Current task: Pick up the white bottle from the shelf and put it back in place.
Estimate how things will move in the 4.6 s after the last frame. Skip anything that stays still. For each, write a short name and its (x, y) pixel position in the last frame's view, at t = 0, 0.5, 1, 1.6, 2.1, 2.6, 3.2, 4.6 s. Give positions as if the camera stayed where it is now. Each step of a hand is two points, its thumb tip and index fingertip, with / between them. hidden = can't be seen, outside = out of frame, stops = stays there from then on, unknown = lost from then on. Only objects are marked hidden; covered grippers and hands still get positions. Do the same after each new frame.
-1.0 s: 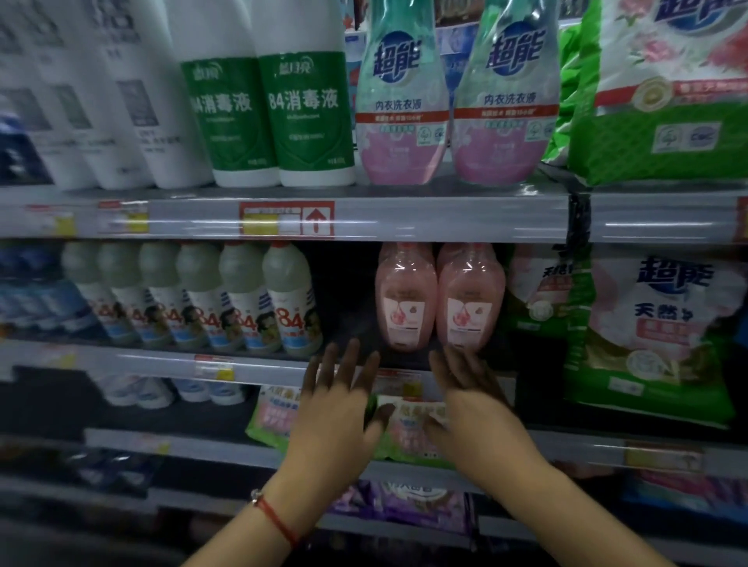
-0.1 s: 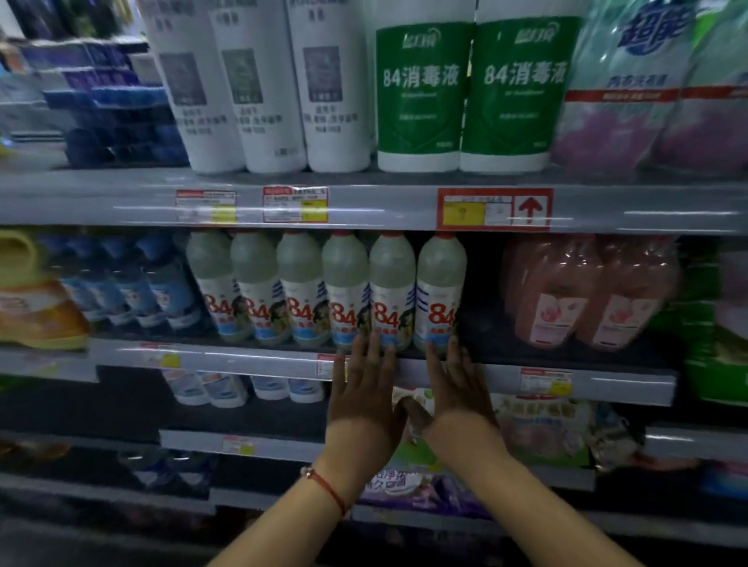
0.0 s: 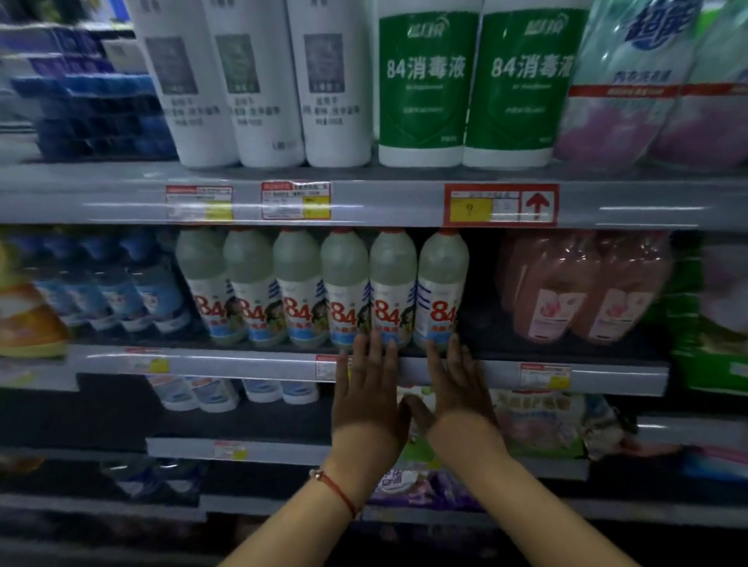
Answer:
left hand: (409, 396)/(386, 347) (364, 406)/(349, 342) (370, 387)/(349, 328) (351, 405)/(335, 340) (342, 382)/(300, 332) (340, 386)/(307, 331) (331, 371)/(304, 317) (229, 381)/(220, 325)
right hand: (407, 393)/(436, 336) (407, 388)/(440, 334) (409, 381)/(436, 330) (356, 381)/(378, 332) (407, 371)/(413, 331) (421, 367)/(424, 327) (372, 396)/(374, 342) (283, 384)/(293, 332)

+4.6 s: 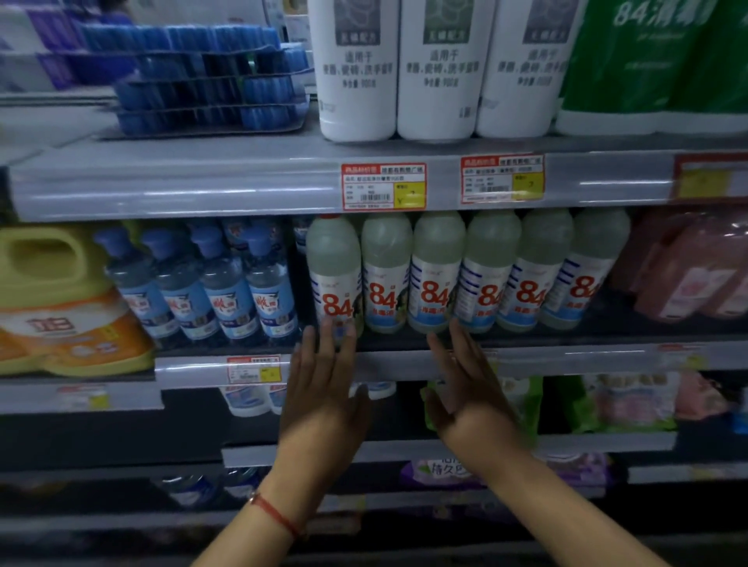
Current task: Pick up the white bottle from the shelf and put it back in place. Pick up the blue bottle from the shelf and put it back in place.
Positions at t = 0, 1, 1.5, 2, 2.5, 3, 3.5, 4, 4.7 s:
left hand: (362, 387)/(345, 326) (359, 396)/(334, 325) (355, 393)/(332, 332) (242, 410)/(224, 351) (255, 416)/(244, 344) (222, 415)/(206, 346) (225, 409)/(204, 339) (182, 396)/(172, 340) (197, 394)/(210, 345)
right hand: (425, 386)/(432, 330) (372, 376)/(393, 313) (371, 379)/(391, 313) (269, 395)/(271, 330) (259, 380)/(277, 324) (238, 395)/(252, 332) (226, 393)/(246, 329) (215, 390)/(238, 329) (231, 393)/(253, 333)

